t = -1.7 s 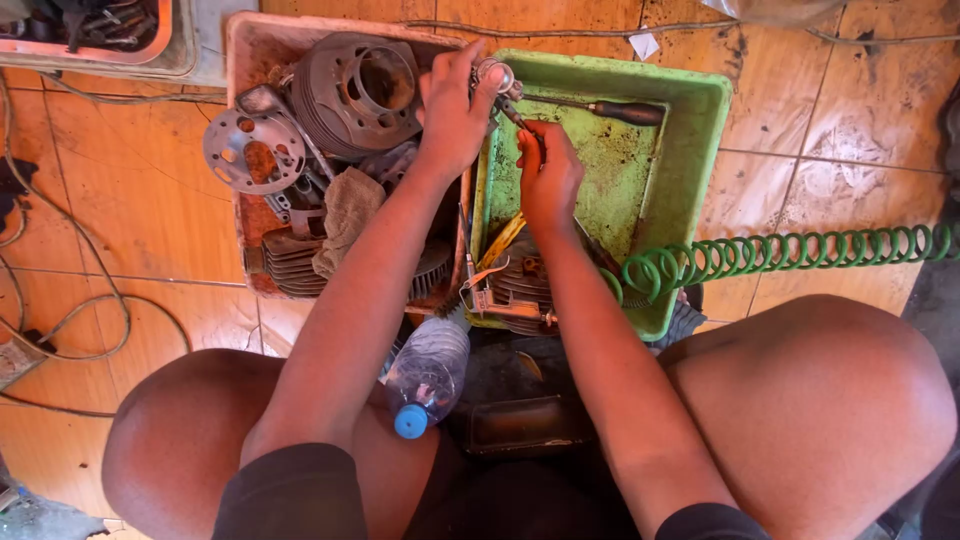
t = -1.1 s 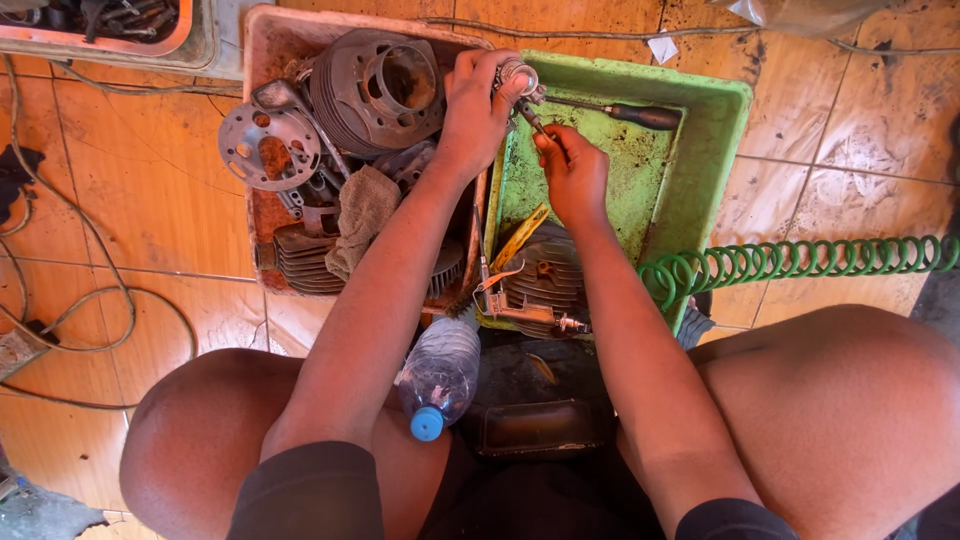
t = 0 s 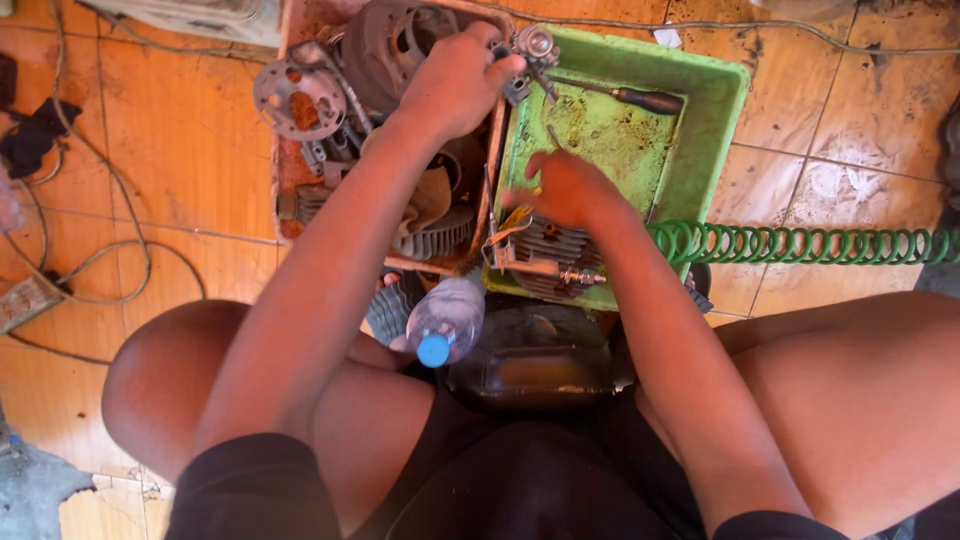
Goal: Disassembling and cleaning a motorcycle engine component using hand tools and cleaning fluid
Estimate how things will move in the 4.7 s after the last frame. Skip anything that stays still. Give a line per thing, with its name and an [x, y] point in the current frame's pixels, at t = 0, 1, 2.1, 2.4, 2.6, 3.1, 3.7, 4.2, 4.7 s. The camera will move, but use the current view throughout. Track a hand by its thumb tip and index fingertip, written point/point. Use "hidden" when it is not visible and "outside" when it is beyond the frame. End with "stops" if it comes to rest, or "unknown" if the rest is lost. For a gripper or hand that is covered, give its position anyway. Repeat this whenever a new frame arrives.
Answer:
clear plastic bottle with blue cap: [446, 318] [483, 321] [468, 320] [475, 313] [480, 310] [478, 319] [484, 314] stops
metal air blow gun with green coiled hose: [528, 262] [507, 244] [526, 263] stops
left hand: [518, 60]/[498, 39] [495, 328]/[490, 313] [470, 296]/[464, 274] [469, 295]/[468, 281] [467, 289]/[468, 280] [470, 274]/[480, 272] [464, 275]/[472, 300] [479, 283]/[478, 281] [460, 281]/[456, 280]
right hand: [503, 199]/[531, 181] [517, 257]/[522, 216] [470, 399]/[456, 290] [468, 360]/[460, 291] [478, 345]/[470, 291] [480, 327]/[490, 307] [489, 318]/[482, 294] [515, 335]/[485, 286] [491, 321]/[477, 301]

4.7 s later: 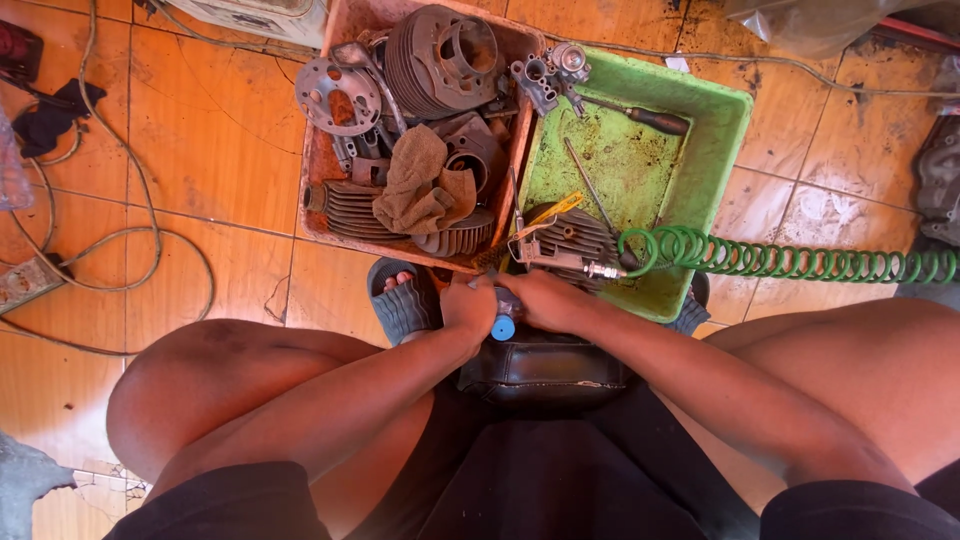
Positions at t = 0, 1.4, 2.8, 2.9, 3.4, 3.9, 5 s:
clear plastic bottle with blue cap: [504, 307] [476, 307] [480, 298] [480, 299] [513, 308] [525, 303] [516, 299]
metal air blow gun with green coiled hose: [550, 258] [550, 258] [534, 247] [538, 239] [674, 310] [645, 291] [609, 277]
left hand: [478, 275]/[471, 275] [456, 255]/[455, 277] [504, 274]/[509, 269] [513, 266]/[509, 269] [542, 284]/[531, 289] [557, 287]/[550, 277] [552, 299]/[542, 293]
right hand: [509, 313]/[495, 293] [483, 307]/[486, 299] [545, 261]/[546, 215] [549, 257]/[548, 218] [644, 323]/[645, 298] [625, 306]/[637, 295] [589, 305]/[631, 292]

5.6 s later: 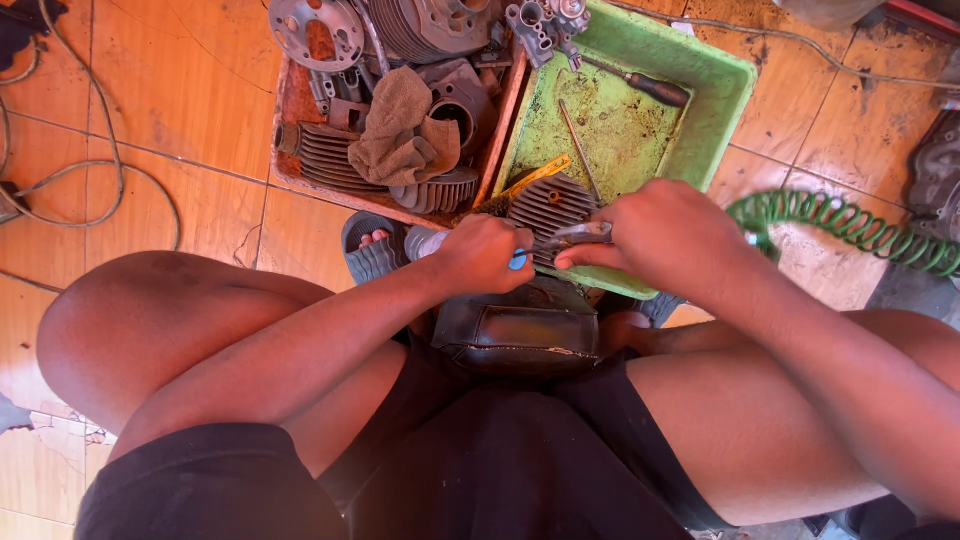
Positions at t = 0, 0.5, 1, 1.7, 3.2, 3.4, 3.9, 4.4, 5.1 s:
clear plastic bottle with blue cap: [495, 256] [498, 262] [486, 250] [481, 263] [476, 269] stops
metal air blow gun with green coiled hose: [582, 235] [555, 268] [548, 245] [532, 284] [592, 309] [571, 314] [590, 314] stops
left hand: [531, 258]/[520, 256] [536, 280]/[534, 258] [538, 257]/[519, 253] [526, 287]/[515, 268] [503, 291]/[502, 264] [498, 289]/[501, 264] [507, 289]/[504, 273] stops
right hand: [568, 257]/[608, 255] [568, 286]/[581, 263] [531, 259]/[567, 275] [532, 300]/[526, 274] [573, 331]/[590, 298] [553, 333]/[574, 303] [565, 333]/[580, 302] [574, 337]/[596, 307] [572, 337]/[594, 304]

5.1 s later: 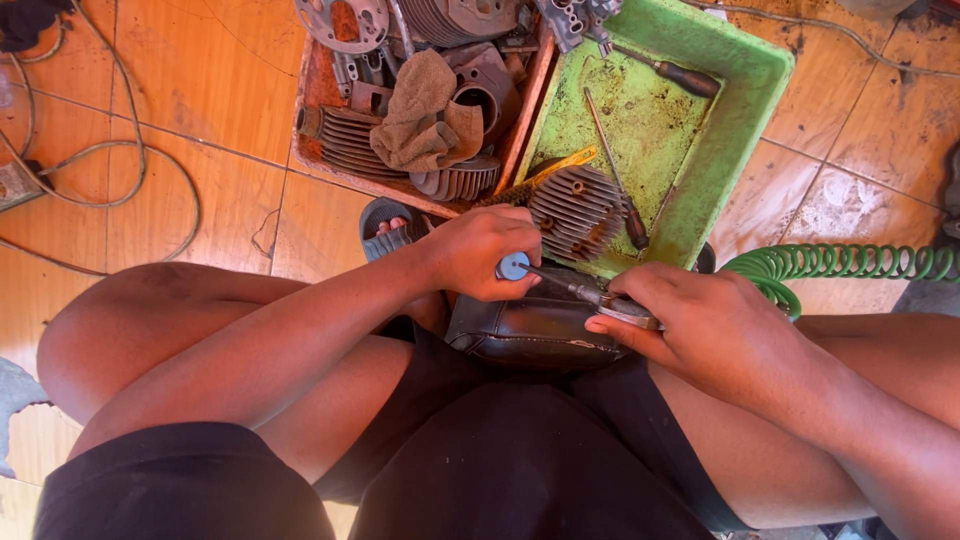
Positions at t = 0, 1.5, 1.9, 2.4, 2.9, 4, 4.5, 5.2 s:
metal air blow gun with green coiled hose: [622, 309] [583, 288] [574, 292] [571, 280] [589, 280] [790, 213] [779, 218] [768, 241]
left hand: [537, 277]/[531, 262] [542, 279]/[532, 271] [538, 278]/[533, 272] [538, 276]/[534, 268] [544, 271]/[537, 267] [540, 251]/[541, 263] [536, 255]/[542, 263] [547, 252]/[547, 275]
right hand: [598, 329]/[622, 295] [561, 312]/[623, 269] [567, 321]/[609, 271] [562, 307]/[618, 277] [572, 309]/[625, 272] [751, 236]/[764, 212] [738, 238]/[752, 215] [728, 272]/[742, 247]

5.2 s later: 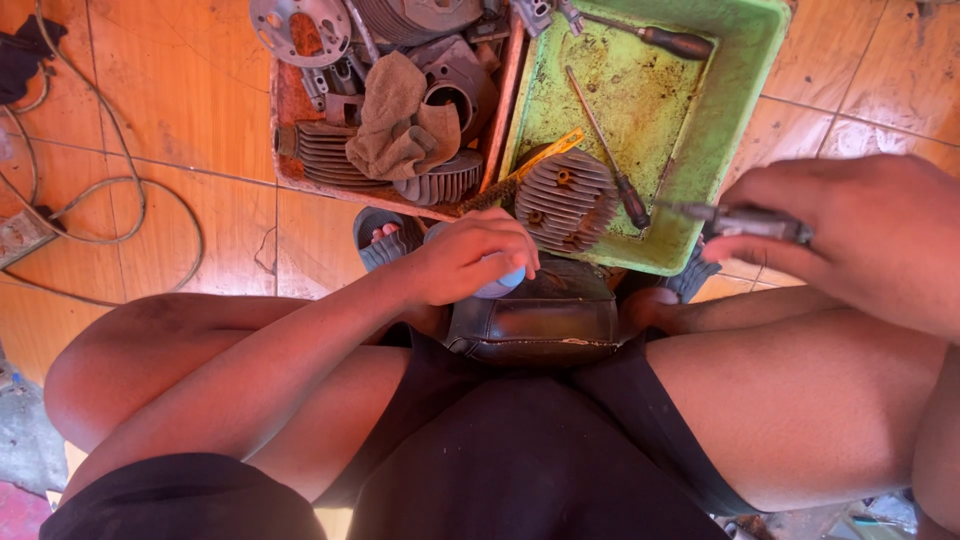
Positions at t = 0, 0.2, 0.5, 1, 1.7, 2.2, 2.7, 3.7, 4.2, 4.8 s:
clear plastic bottle with blue cap: [492, 276] [498, 274] [499, 275] [498, 276] [501, 275] [505, 275] [511, 262] [513, 258] [498, 264] [480, 349]
metal air blow gun with green coiled hose: [758, 224] [787, 168] [722, 281] [637, 314] [622, 301] [792, 240] outside [835, 203] [855, 217] [924, 268]
left hand: [525, 257]/[531, 277] [533, 246]/[529, 283] [524, 264]/[532, 286] [520, 253]/[535, 280] [516, 257]/[539, 274] [528, 268]/[535, 278] [535, 269]/[544, 270] [534, 263]/[544, 258] [519, 273]/[529, 262] [560, 513]/[603, 390]
right hand: [716, 260]/[732, 231] [756, 195]/[780, 158] [679, 300]/[698, 275] [601, 336]/[632, 295] [597, 326]/[632, 291] [735, 271]/[754, 242] outside [700, 228]/[719, 213] [810, 198]/[822, 186] [512, 354]/[516, 210]

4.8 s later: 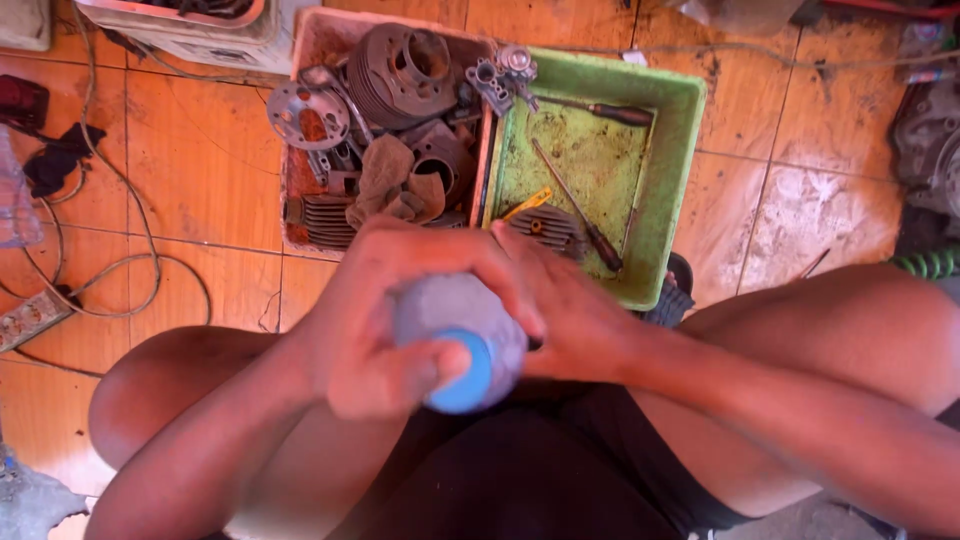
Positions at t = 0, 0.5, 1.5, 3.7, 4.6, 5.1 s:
clear plastic bottle with blue cap: [458, 339] [533, 226] [653, 357] [649, 432] [593, 295] [566, 242]
left hand: [478, 344]/[534, 328] [381, 81]/[480, 105] [501, 195]/[578, 202] [389, 294]/[494, 267] [575, 87]/[663, 119] [544, 37]/[620, 92]
right hand: [494, 366]/[490, 244] [547, 305]/[544, 218] [635, 338]/[620, 317] [561, 433]/[530, 386] [592, 327]/[573, 267] [574, 279]/[549, 228]

